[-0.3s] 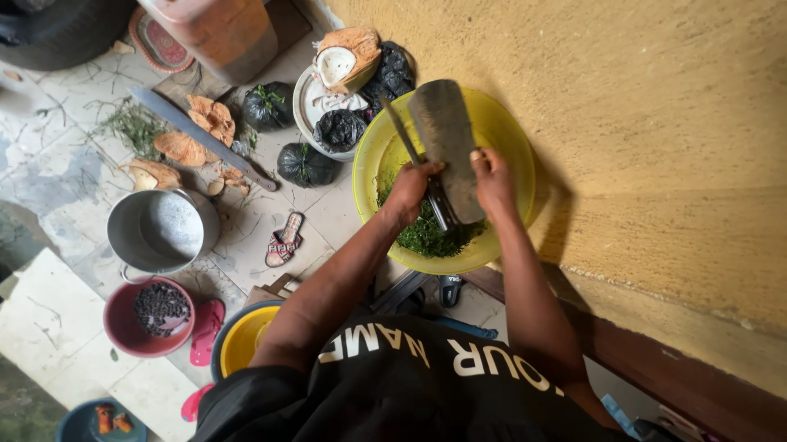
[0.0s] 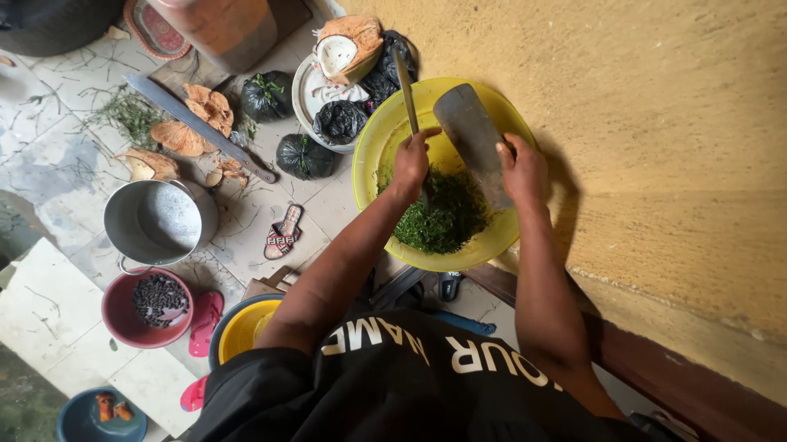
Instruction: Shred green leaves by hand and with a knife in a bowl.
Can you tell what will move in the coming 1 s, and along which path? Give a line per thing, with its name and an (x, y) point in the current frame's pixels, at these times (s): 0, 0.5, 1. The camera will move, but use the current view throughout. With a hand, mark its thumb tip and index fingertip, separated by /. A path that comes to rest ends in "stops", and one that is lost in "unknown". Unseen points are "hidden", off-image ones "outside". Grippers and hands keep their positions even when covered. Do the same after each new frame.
kitchen knife with dark handle: (413, 124) (404, 133) (387, 157)
left hand: (422, 132)/(439, 132) (412, 124)/(430, 128) (398, 168)/(391, 156)
right hand: (497, 142)/(508, 133) (494, 153)/(501, 144) (474, 197)/(489, 183)

